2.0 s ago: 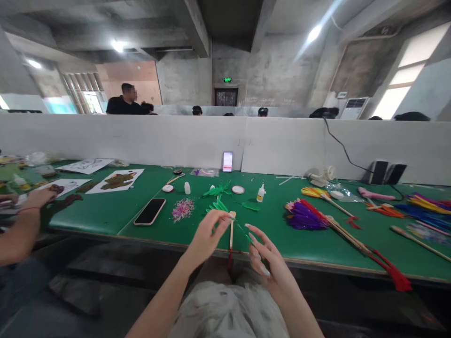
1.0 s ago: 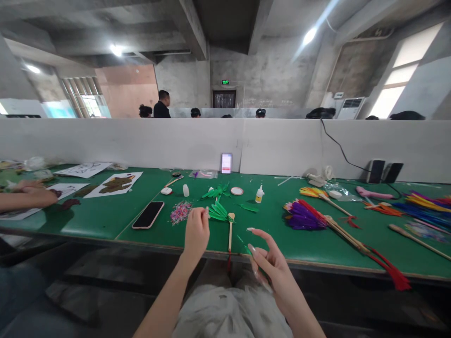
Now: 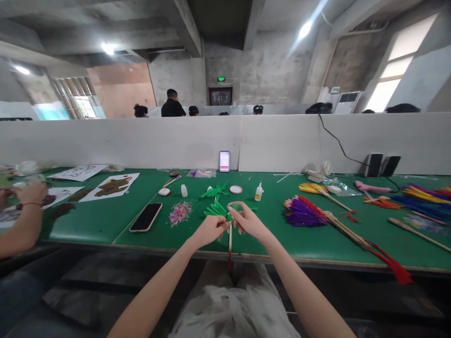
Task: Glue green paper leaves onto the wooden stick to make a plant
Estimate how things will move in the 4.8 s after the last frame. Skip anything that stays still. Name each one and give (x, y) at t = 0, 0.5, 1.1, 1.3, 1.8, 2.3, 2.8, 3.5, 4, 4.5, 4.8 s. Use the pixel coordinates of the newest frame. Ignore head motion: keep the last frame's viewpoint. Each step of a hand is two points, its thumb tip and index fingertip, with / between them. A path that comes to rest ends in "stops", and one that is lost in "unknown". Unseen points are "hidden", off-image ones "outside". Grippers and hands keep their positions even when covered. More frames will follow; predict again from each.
green feather leaf: (224, 212) (215, 204) (225, 204) stops
left hand: (231, 223)/(227, 233) (230, 208)/(230, 210) (227, 196)/(224, 202) (228, 195)/(223, 200) (232, 202)/(227, 205) (227, 195)/(224, 204) (228, 198)/(224, 203) (227, 200)/(222, 203) (226, 202)/(223, 205) (222, 192)/(222, 201) (218, 189)/(220, 198)
right hand: (230, 210)/(230, 207) (228, 215)/(232, 223) (231, 208)/(236, 217) (233, 214)/(237, 220) (232, 226)/(232, 209) (232, 227)/(230, 213) (232, 228)/(230, 213) unknown

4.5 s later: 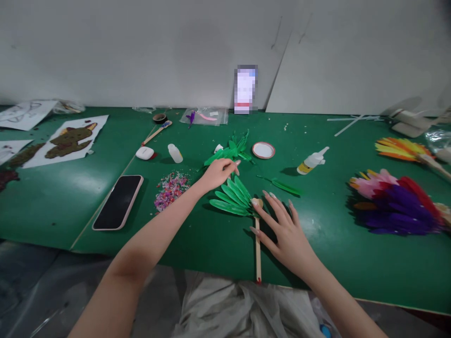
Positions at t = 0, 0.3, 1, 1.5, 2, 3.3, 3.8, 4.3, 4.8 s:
green feather leaf: (284, 187) (284, 187) (284, 187) (284, 187) (278, 173) (284, 170) (292, 164) (286, 173) (300, 179)
green feather leaf: hidden hidden hidden hidden (214, 157) (269, 182) (244, 168) (253, 166) (258, 173)
green feather leaf: hidden hidden hidden hidden (212, 159) (255, 184) (238, 160) (243, 166) (247, 170)
left hand: (240, 163)/(238, 176) (232, 157)/(233, 171) (245, 180)/(235, 184) (230, 165)/(225, 160) (218, 163)/(211, 155) (263, 196)/(260, 184) (246, 163)/(245, 161) (256, 173)/(249, 169) (260, 176)/(249, 168)
right hand: (256, 228)/(253, 204) (256, 229)/(253, 203) (256, 228)/(252, 204) (283, 192)/(288, 169) (279, 178)/(277, 170) (277, 170)/(269, 190) (281, 168)/(279, 166) (280, 175)/(295, 152) (261, 197)/(262, 193)

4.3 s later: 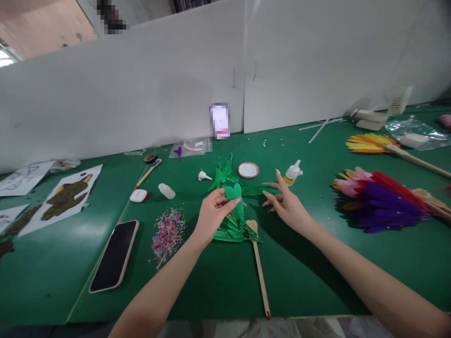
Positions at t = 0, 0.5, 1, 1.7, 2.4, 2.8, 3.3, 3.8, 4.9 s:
green feather leaf: (272, 192) (283, 198) stops
green feather leaf: (237, 195) (242, 201) (252, 205) (258, 208) (277, 195) (285, 184) (273, 171) (262, 159) (262, 159)
green feather leaf: (230, 195) (233, 198) (241, 205) (244, 206) (218, 193) (205, 186) (217, 193) (228, 200) (199, 185)
left hand: (241, 200)/(236, 196) (245, 204)/(235, 196) (252, 209)/(253, 212) (252, 212)/(249, 211) (226, 189)/(220, 204) (210, 182)/(205, 196) (223, 188)/(220, 199) (236, 194)/(230, 207) (200, 176)/(196, 191)
right hand: (267, 194)/(276, 170) (251, 223)/(253, 217) (250, 224)/(263, 239) (247, 230)/(257, 239) (259, 202)/(263, 217) (269, 193)/(268, 201) (268, 195)/(276, 168) (250, 223)/(249, 229) (265, 201)/(272, 216)

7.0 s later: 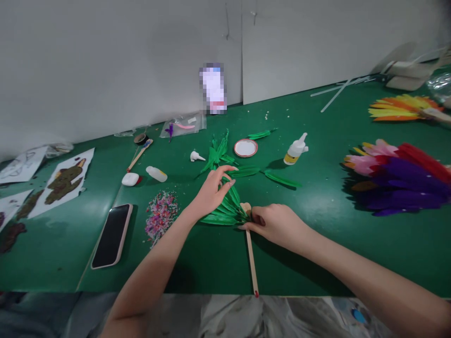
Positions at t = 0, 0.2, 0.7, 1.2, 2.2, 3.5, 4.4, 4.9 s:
green feather leaf: (260, 135) (260, 135) (260, 135) (260, 135) (260, 135) (260, 157) (235, 201) (224, 229)
green feather leaf: hidden hidden hidden hidden hidden (270, 172) (257, 221) (293, 265)
left hand: (234, 182)/(237, 170) (235, 184)/(238, 173) (232, 182)/(235, 174) (217, 171)/(222, 172) (216, 173)/(215, 172) (256, 151)/(251, 165) (241, 206)/(239, 219) (217, 232)/(214, 248)
right hand: (243, 225)/(258, 227) (241, 225)/(258, 227) (247, 207)/(256, 217) (243, 207)/(258, 218) (249, 195)/(264, 210) (276, 169)/(279, 186) (254, 199)/(265, 213) (264, 251)/(284, 260)

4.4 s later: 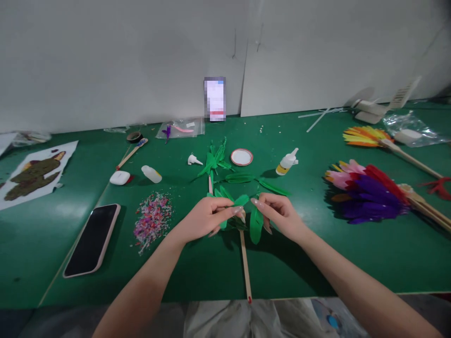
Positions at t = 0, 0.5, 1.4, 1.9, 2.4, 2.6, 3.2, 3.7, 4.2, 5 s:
green feather leaf: (236, 204) (226, 230) (199, 190) stops
green feather leaf: (256, 223) (290, 264) (249, 204) (247, 203) (242, 214) (240, 219) (233, 233) (233, 234) (233, 234) (231, 229)
left hand: (241, 209)/(237, 222) (220, 233)/(214, 250) (249, 210)/(237, 225) (242, 201)/(237, 217) (260, 231)/(245, 241) (261, 255)/(235, 253) (245, 202)/(233, 224) (247, 206)/(227, 226) (251, 213)/(229, 228) (238, 204)/(227, 223)
right hand: (254, 203)/(262, 217) (264, 251)/(280, 260) (253, 206)/(253, 213) (252, 211)/(253, 218) (248, 247)/(252, 248) (251, 271)/(253, 266) (245, 250)/(250, 256) (250, 226)/(245, 227) (250, 226)/(246, 227) (247, 237)/(245, 240)

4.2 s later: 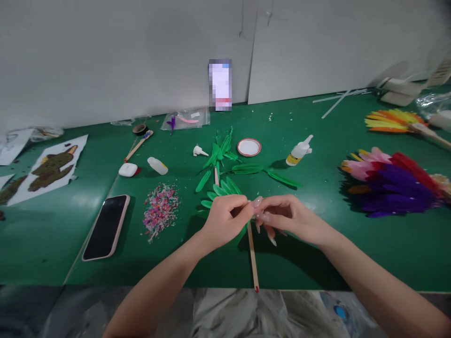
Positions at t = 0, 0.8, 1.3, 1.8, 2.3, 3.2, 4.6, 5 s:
green feather leaf: (240, 225) (238, 221) (242, 229) (246, 241) (249, 232) (250, 231) (250, 227) (252, 223)
left hand: (258, 204)/(235, 220) (245, 195)/(234, 214) (257, 197)/(237, 217) (264, 213)/(253, 226) (253, 191)/(239, 211) (254, 202)/(240, 217) stops
right hand: (257, 217)/(253, 219) (254, 229)/(252, 232) (261, 205)/(260, 225) (254, 228)/(256, 233) (257, 227)/(262, 246) (255, 214)/(256, 218) (258, 213)/(255, 219) (259, 213)/(258, 220)

